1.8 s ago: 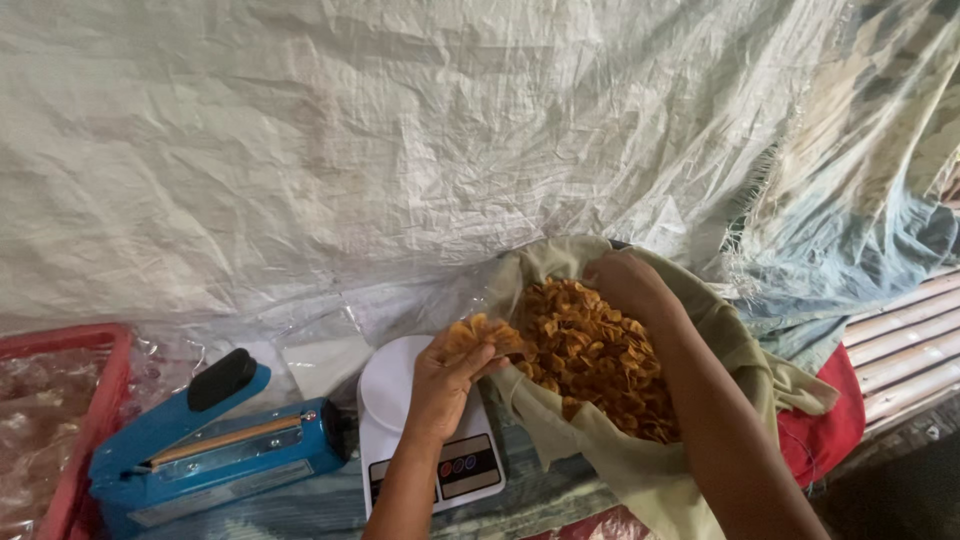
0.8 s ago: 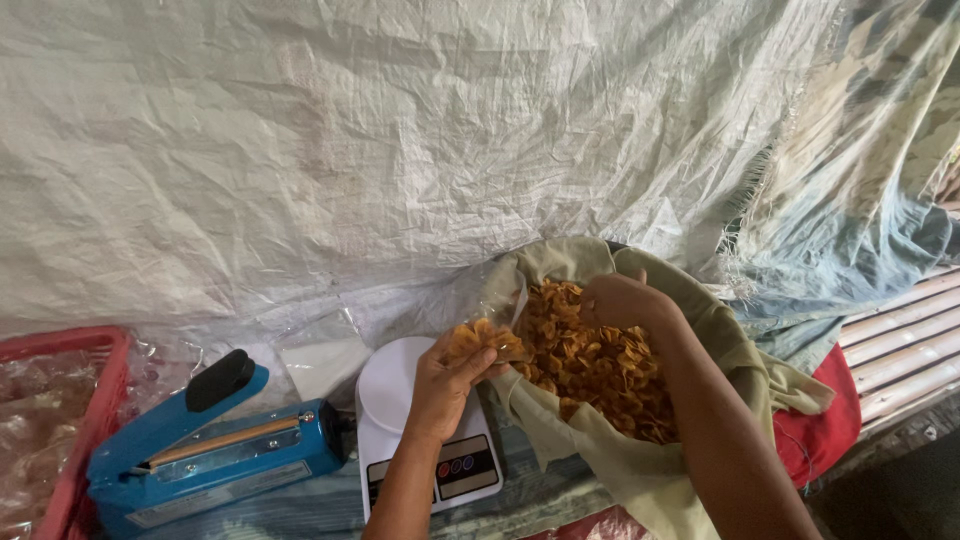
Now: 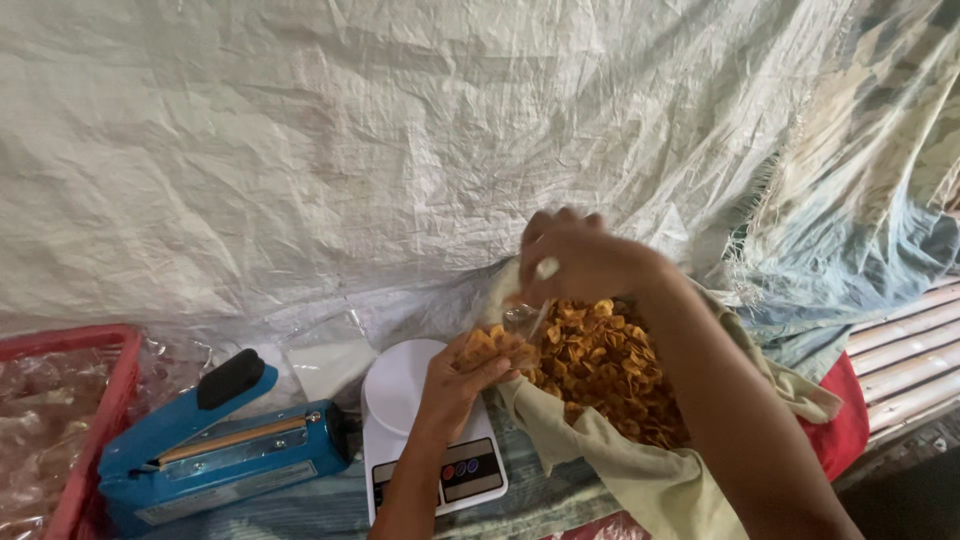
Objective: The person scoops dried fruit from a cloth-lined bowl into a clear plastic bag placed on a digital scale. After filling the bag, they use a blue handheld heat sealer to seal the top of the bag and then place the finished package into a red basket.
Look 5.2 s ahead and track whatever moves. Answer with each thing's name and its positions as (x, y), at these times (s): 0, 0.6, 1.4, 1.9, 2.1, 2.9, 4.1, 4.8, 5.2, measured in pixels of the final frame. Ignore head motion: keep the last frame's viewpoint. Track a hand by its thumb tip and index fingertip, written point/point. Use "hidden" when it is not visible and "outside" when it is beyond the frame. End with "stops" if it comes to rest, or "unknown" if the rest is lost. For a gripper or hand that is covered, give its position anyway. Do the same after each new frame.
clear plastic bag of dried fruit chips: (497, 341) (493, 332) (500, 338) (500, 338) (503, 334) (489, 335) (498, 341) (448, 333) (412, 369)
left hand: (506, 362)/(500, 326) (484, 344)/(488, 327) (498, 350)/(501, 331) (498, 354)/(495, 329) (493, 349)/(495, 328) (481, 340)/(484, 324) (462, 336)/(489, 324) (379, 328)/(356, 305) (372, 341)/(371, 318)
right hand: (529, 306)/(531, 295) (546, 326)/(536, 323) (583, 312)/(579, 312) (521, 280)/(511, 274) (526, 302)/(518, 300) (561, 369)/(572, 352) (535, 321)/(528, 315) (453, 307)/(455, 300) (435, 378)/(444, 380)

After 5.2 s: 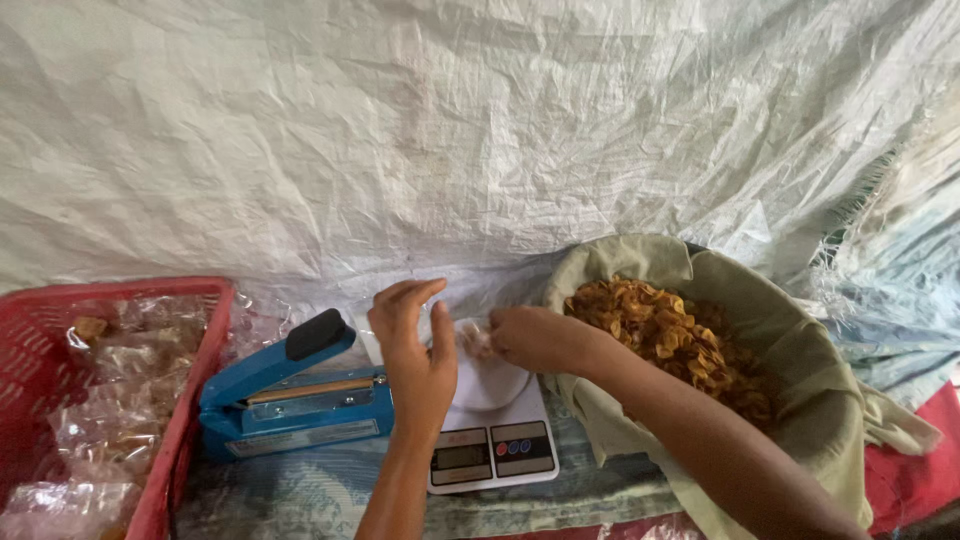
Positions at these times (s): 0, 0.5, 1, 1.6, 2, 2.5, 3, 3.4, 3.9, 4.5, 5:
clear plastic bag of dried fruit chips: (475, 341) (489, 354) (489, 354) (489, 354) (489, 354) (489, 354) (489, 354) (484, 350) (484, 351) (490, 367) (490, 367)
left hand: (445, 307)/(447, 284) (456, 305)/(459, 286) (462, 308)/(466, 294) (465, 313)/(467, 299) (467, 313)/(471, 303) (467, 312)/(470, 301) (480, 316)/(482, 302) (494, 352)/(487, 342) (482, 351)/(484, 324) (495, 327)/(477, 294) (488, 320)/(474, 294)
right hand: (496, 352)/(504, 355) (543, 321)/(528, 315) (600, 245)/(599, 238) (648, 308)/(636, 296) (634, 307)/(635, 304) (616, 329)/(586, 314) (614, 306)/(612, 302) (570, 301)/(562, 303) (497, 365)/(489, 356) (572, 264)/(564, 259) (629, 261)/(632, 258)

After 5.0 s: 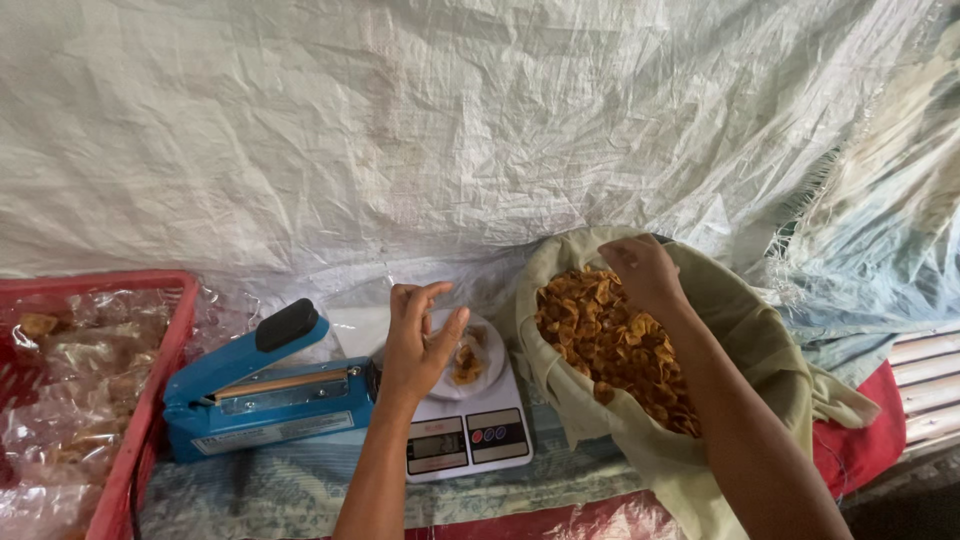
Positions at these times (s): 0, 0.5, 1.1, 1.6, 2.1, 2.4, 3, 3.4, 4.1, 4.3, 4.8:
clear plastic bag of dried fruit chips: (466, 361) (466, 361) (466, 361) (466, 361) (466, 361) (461, 363) (463, 358) (463, 358) (470, 357) (460, 336) (493, 328)
left hand: (466, 314)/(452, 288) (466, 315)/(452, 288) (467, 312)/(456, 288) (467, 312)/(456, 289) (452, 305)/(443, 287) (445, 304)/(437, 288) (452, 307)/(445, 291) (452, 307)/(445, 291) (437, 386)/(447, 377) (433, 339)/(428, 340) (446, 312)/(442, 296)
right hand: (603, 255)/(605, 251) (603, 258)/(608, 257) (644, 309)/(633, 301) (635, 309)/(633, 306) (539, 377)/(534, 369) (476, 393)/(468, 383) (596, 266)/(593, 251) (596, 272)/(595, 266) (502, 377)/(482, 370) (534, 326)/(500, 315) (505, 294)/(505, 293)

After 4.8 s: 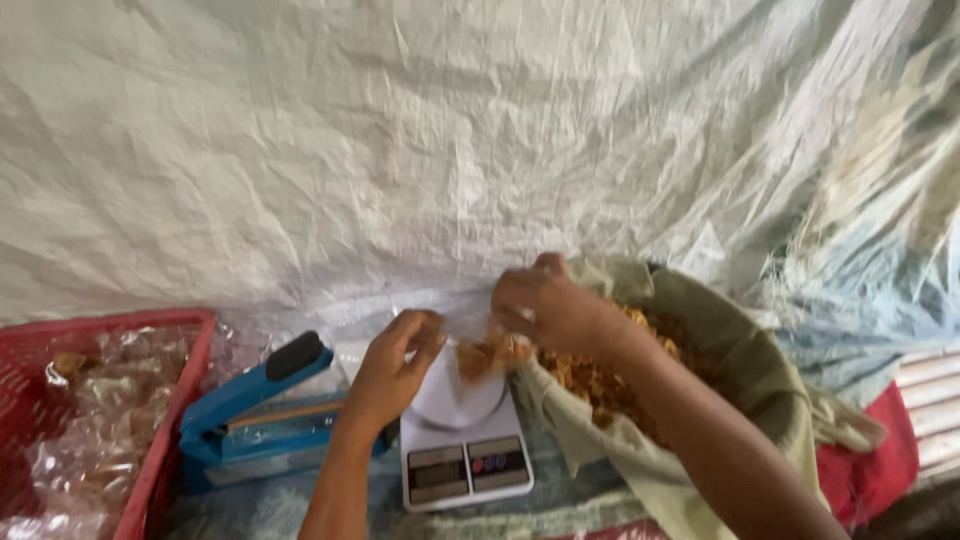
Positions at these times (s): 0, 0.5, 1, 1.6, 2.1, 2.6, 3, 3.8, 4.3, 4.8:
left hand: (443, 335)/(440, 322) (441, 338)/(435, 342) (478, 357)/(484, 336) (456, 334)/(467, 333) (441, 332)/(444, 330) (439, 332)/(442, 333) (448, 339)/(447, 330) (444, 336)/(450, 337) (432, 332)/(440, 335) (434, 334)/(438, 336)
right hand: (497, 317)/(497, 317) (498, 328)/(500, 322) (501, 311)/(495, 276) (513, 307)/(493, 321) (509, 315)/(502, 325) (516, 312)/(503, 317) (507, 322)/(505, 323) (517, 310)/(510, 314) (505, 330)/(508, 329) (508, 327)/(512, 334)

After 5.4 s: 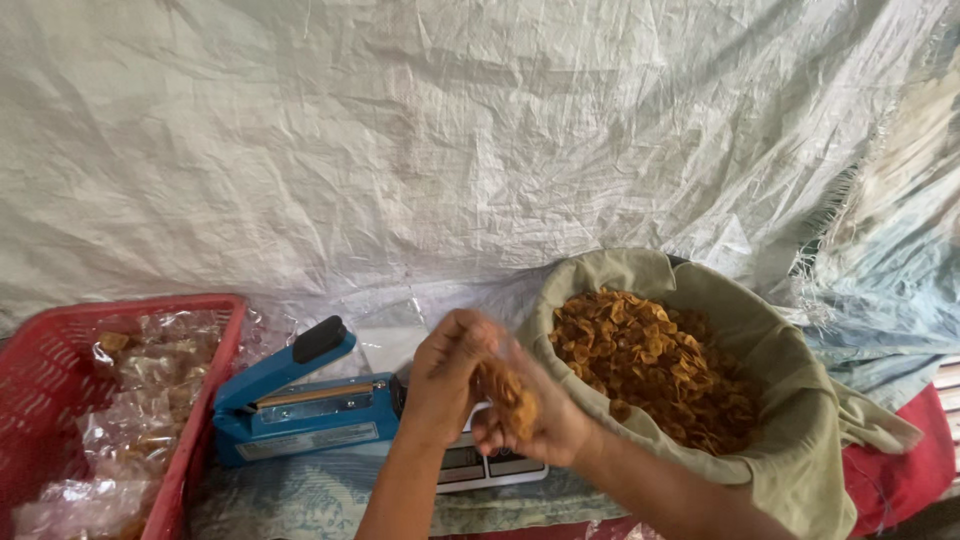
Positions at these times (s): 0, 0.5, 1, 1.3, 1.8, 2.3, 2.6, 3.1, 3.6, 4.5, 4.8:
clear plastic bag of dried fruit chips: (507, 395) (471, 364) (439, 378) (394, 379) (331, 390) (321, 393) (317, 393) (329, 392) (324, 396) (311, 409) (315, 409)
left hand: (479, 334)/(484, 339) (412, 355)/(385, 318) (417, 389)/(411, 355) (372, 405)/(346, 379) (336, 409)/(281, 406) (333, 410)/(276, 408) (330, 409)/(271, 409) (333, 410)/(271, 411) (335, 413)/(274, 409) (333, 416)/(268, 417) (337, 418)/(272, 418)
right hand: (517, 338)/(464, 381) (482, 329)/(469, 325) (427, 346)/(444, 327) (381, 343)/(393, 329) (319, 348)/(307, 336) (322, 313)/(317, 307) (365, 323)/(336, 307) (346, 354)/(338, 353) (347, 352)/(342, 347) (282, 382)/(270, 370) (296, 381)/(281, 370)

